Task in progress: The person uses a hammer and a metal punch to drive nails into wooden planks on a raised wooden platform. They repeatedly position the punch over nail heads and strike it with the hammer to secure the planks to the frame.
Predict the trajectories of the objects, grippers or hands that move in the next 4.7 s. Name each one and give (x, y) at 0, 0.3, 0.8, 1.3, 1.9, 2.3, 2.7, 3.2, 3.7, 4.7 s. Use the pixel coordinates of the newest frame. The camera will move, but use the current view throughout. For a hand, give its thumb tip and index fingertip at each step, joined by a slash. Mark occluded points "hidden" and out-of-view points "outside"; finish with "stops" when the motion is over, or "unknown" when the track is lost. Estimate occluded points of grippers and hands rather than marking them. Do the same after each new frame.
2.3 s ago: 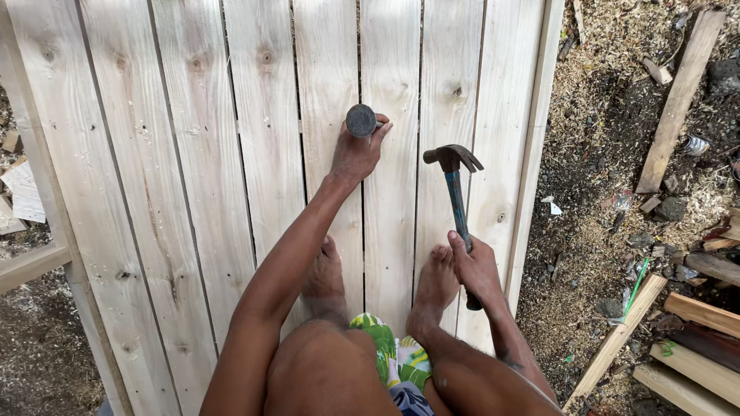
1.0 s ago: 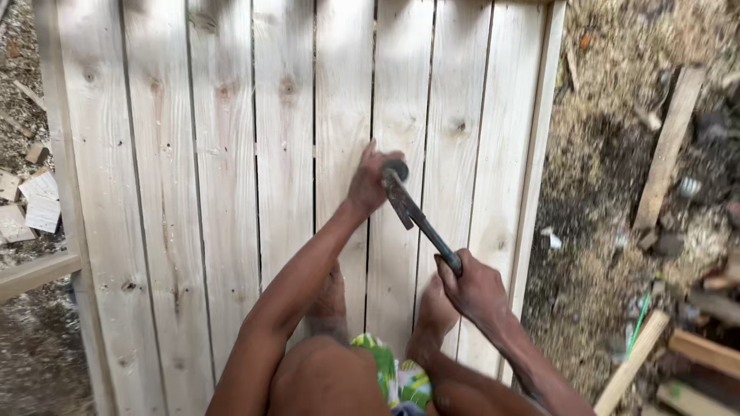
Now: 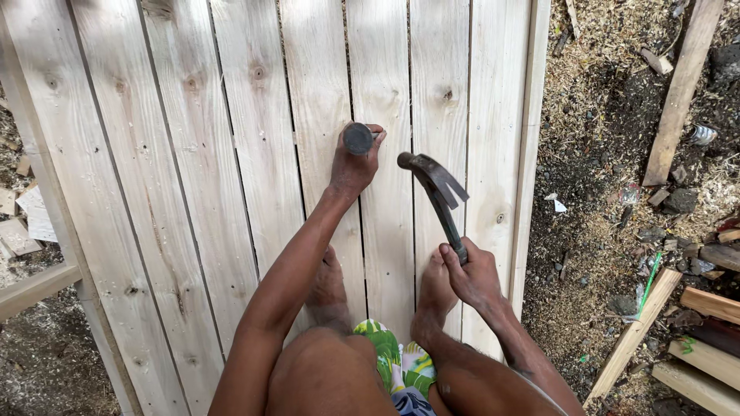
claw hammer with blue and black handle: (445, 215) (452, 212) (465, 227) (467, 227) (505, 209) (481, 202) (482, 226) (471, 236) (699, 325) (541, 203)
metal punch with wide round head: (362, 139) (388, 140) (408, 80) (398, 126) (442, 132) (446, 154) (383, 94) (430, 114) (450, 141) (441, 136)
left hand: (382, 136)/(379, 132) (380, 141)/(389, 130) (421, 111)/(408, 116) (426, 133)/(419, 134) (434, 141)/(429, 148) (435, 144)/(435, 145) (414, 106)/(412, 106) (449, 124)/(443, 123) (442, 142)/(438, 147) (437, 141)/(433, 145)
right hand: (445, 250)/(451, 258) (434, 240)/(447, 258) (457, 253)/(455, 275) (461, 249)/(463, 270) (493, 246)/(485, 270) (479, 237)/(479, 257) (472, 254)/(471, 276) (460, 259)/(463, 275) (606, 296)/(579, 303) (517, 250)/(515, 275)

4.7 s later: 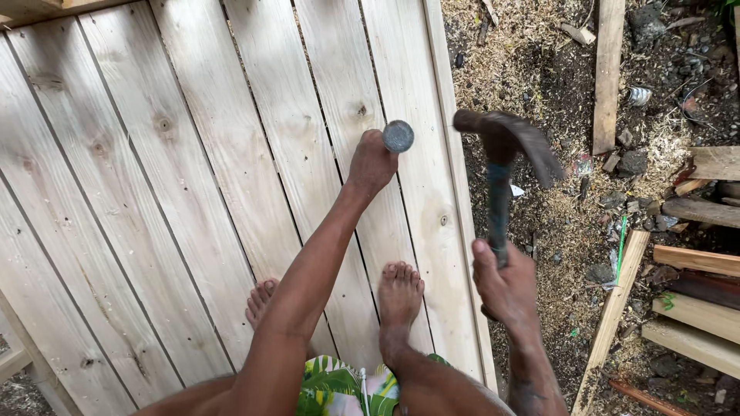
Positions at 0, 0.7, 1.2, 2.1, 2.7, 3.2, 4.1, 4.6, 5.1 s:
claw hammer with blue and black handle: (498, 196) (469, 211) (454, 253) (495, 227) (495, 196) (478, 225) (531, 201) (529, 198) (479, 231)
metal punch with wide round head: (397, 138) (372, 136) (411, 128) (428, 130) (427, 118) (409, 119) (437, 135) (421, 124) (406, 128)
left hand: (393, 143)/(390, 147) (392, 133)/(389, 130) (428, 135)/(424, 133) (413, 148)/(419, 147) (419, 137)/(415, 137) (429, 130)/(424, 130) (423, 144)/(425, 142) (424, 142)/(423, 142) (428, 138)/(422, 136)
right hand: (480, 247)/(483, 273) (456, 242)/(459, 264) (443, 275)/(446, 293) (478, 272)/(480, 290) (479, 251)/(481, 274) (465, 259)/(468, 275) (507, 249)/(506, 268) (498, 260)/(500, 280) (463, 264)/(466, 279)

